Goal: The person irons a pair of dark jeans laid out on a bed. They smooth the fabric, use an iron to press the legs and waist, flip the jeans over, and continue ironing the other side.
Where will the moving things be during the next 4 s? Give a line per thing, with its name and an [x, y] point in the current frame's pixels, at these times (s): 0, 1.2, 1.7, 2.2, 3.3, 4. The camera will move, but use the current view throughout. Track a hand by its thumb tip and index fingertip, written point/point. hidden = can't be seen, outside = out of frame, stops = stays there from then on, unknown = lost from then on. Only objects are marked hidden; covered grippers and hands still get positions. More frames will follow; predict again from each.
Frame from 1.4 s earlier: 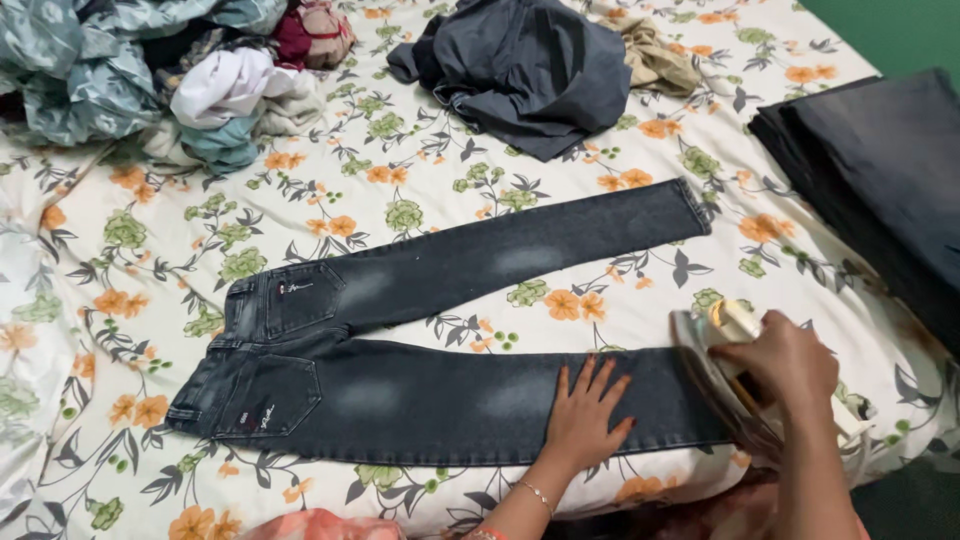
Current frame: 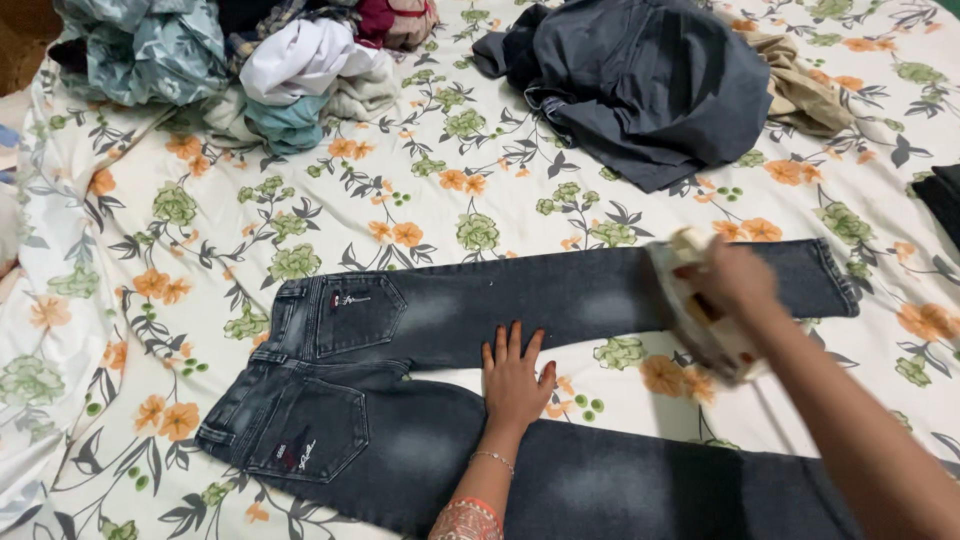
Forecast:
cream clothes iron: [708, 307] [786, 307] [765, 316] [753, 316] [644, 328] [602, 323]
left hand: [551, 364]/[537, 329] [550, 364]/[537, 331] [550, 362]/[537, 329] [551, 361]/[536, 329] [474, 362]/[476, 337] [417, 385]/[407, 351]
right hand: [679, 275]/[720, 257] [773, 239]/[834, 257] [732, 279]/[782, 276] [725, 281]/[768, 282] [600, 283]/[644, 288] [560, 284]/[604, 287]

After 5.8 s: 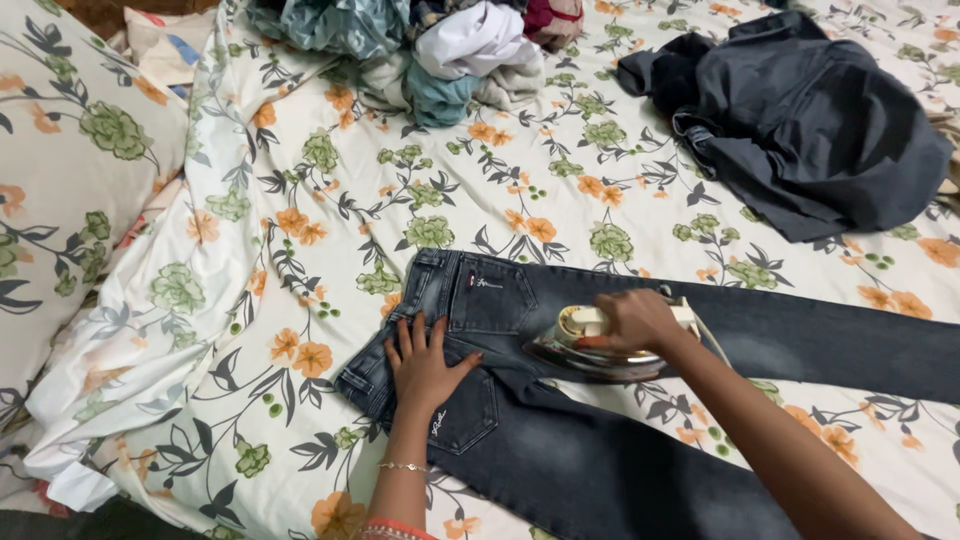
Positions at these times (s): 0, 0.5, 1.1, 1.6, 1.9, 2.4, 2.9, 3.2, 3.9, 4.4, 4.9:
cream clothes iron: [607, 342] [569, 317] [532, 305] [518, 299] [509, 306] [494, 294] [482, 287] [479, 285] [483, 283] [517, 294] [722, 324]
left hand: [473, 351]/[440, 319] [457, 344]/[431, 312] [463, 343]/[417, 306] [461, 339]/[418, 306] [441, 327]/[413, 303] [463, 336]/[419, 305] [470, 344]/[416, 308] [470, 343]/[413, 307] [470, 329]/[433, 290] [455, 322]/[431, 303] [449, 324]/[426, 303]
right hand: [577, 341]/[607, 314] [541, 312]/[582, 303] [509, 299]/[544, 282] [479, 272]/[527, 274] [493, 311]/[529, 283] [464, 269]/[511, 263] [452, 269]/[499, 256] [454, 272]/[499, 259] [452, 263]/[496, 250] [502, 302]/[523, 266] [692, 322]/[721, 291]

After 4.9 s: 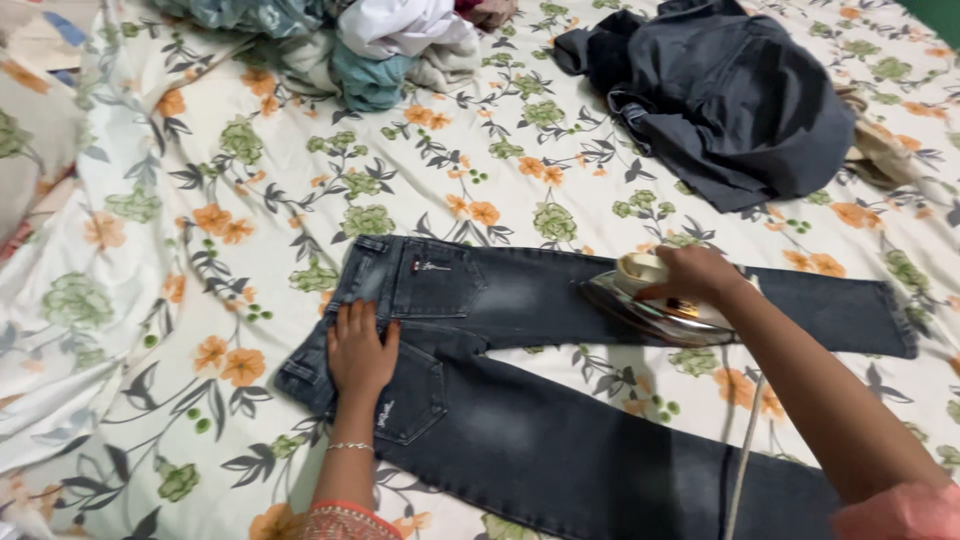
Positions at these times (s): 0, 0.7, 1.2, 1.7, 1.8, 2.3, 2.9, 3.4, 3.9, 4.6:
dark faded jeans: [552, 305] [552, 305] [552, 305] [552, 305] [552, 305] [552, 305] [552, 305] [552, 305] [552, 305] [546, 347]
cream clothes iron: [660, 303] [710, 310] [854, 343] outside outside outside outside stops
left hand: [393, 322]/[368, 301] [563, 342]/[549, 307] [566, 346]/[548, 305] [565, 344]/[548, 305] [565, 345]/[549, 304] [628, 425]/[626, 383] outside/[628, 508] outside/[614, 500] [567, 527]/[600, 490] [440, 471]/[464, 439]
right hand: [634, 302]/[660, 271] [659, 307]/[689, 277] [788, 317]/[836, 307] [928, 363]/outside outside outside [748, 491]/[766, 453] [750, 522]/[759, 470] outside/[766, 513] [946, 514]/[928, 497]

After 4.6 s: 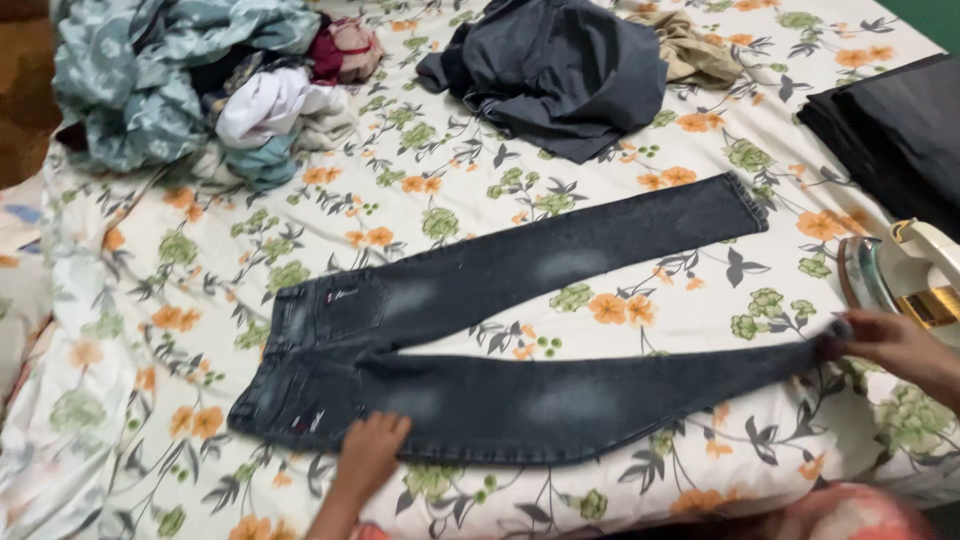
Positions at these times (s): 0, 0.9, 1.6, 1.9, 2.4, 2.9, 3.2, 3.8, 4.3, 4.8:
dark faded jeans: [465, 322] [447, 200] [545, 367] [563, 370] [568, 369] [580, 363] [580, 361] [575, 368] [580, 366] [563, 374]
left hand: [384, 448]/[398, 417] [304, 188]/[301, 171] [311, 348]/[307, 326] [419, 347]/[411, 337] [415, 351]/[402, 334] [383, 442]/[393, 438] [349, 399]/[360, 389] [330, 421]/[293, 438] [304, 411]/[267, 417] [290, 409]/[268, 412]
right hand: [826, 345]/[815, 336] [851, 78]/[867, 65] [942, 232]/[955, 236] [837, 304]/[868, 284] [709, 340]/[737, 310] [717, 336]/[742, 308] [719, 334]/[742, 308] [722, 333]/[745, 308] [606, 399]/[604, 382] [433, 461]/[442, 436]

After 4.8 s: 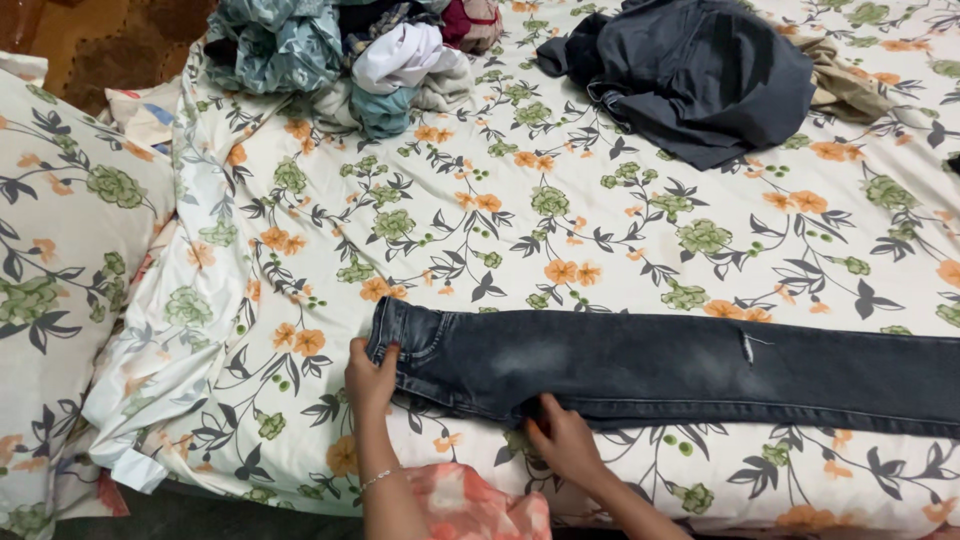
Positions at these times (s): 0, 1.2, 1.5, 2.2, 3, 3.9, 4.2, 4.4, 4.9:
left hand: [395, 344]/[370, 344] [469, 340]/[451, 325] [530, 371]/[513, 347] [525, 368]/[508, 338] [391, 344]/[358, 348] [387, 345]/[376, 345] [386, 338]/[366, 342] [386, 343]/[364, 348] [375, 340]/[357, 351]
right hand: [529, 422]/[538, 400] [502, 408]/[511, 397] [508, 414]/[511, 426] [498, 424]/[499, 429] [496, 425]/[502, 431] [497, 418]/[501, 441] [494, 417]/[499, 450] [495, 415]/[499, 454] [503, 430]/[499, 428]

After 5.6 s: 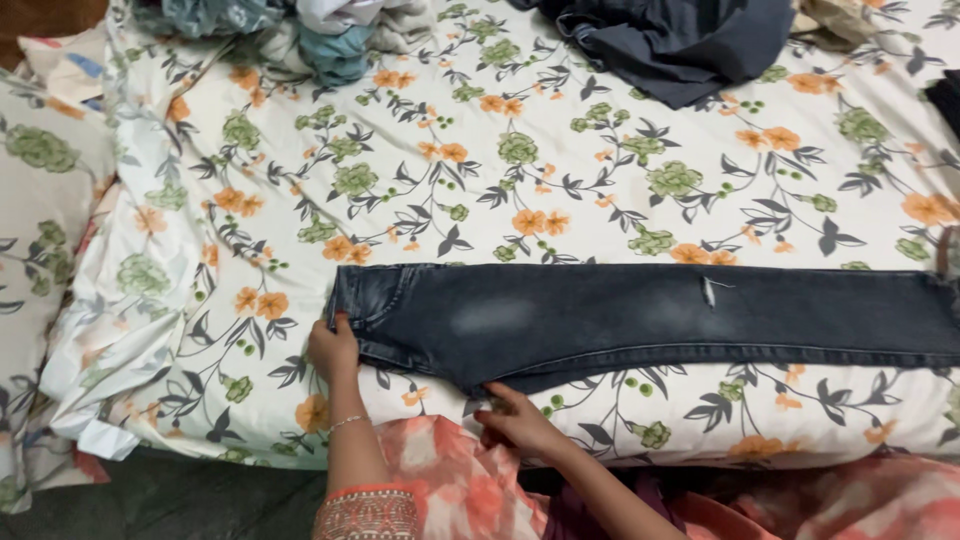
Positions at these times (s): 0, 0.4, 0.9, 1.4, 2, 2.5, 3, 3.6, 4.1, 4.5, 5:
dark faded jeans: [622, 318] [640, 314] [625, 309] [614, 303] [620, 306] [620, 307] [616, 304] [594, 210] [606, 274] [608, 279] [599, 280]
left hand: [341, 311]/[333, 326] [364, 305]/[335, 297] [487, 361]/[500, 330] [477, 370]/[489, 332] [452, 371]/[417, 373] [461, 372]/[457, 367] [442, 323]/[440, 311] [399, 243]/[373, 219] [419, 283]/[406, 289] [410, 276]/[378, 287] [374, 266]/[346, 277]
right hand: [480, 410]/[485, 383] [562, 400]/[556, 378] [610, 357]/[627, 349] [897, 329]/[904, 339] [934, 317]/[924, 322] [926, 316]/[909, 305] [939, 302]/[927, 296] [934, 217]/[911, 201] [895, 281]/[880, 276] [888, 281]/[874, 273] [887, 281]/[872, 270]

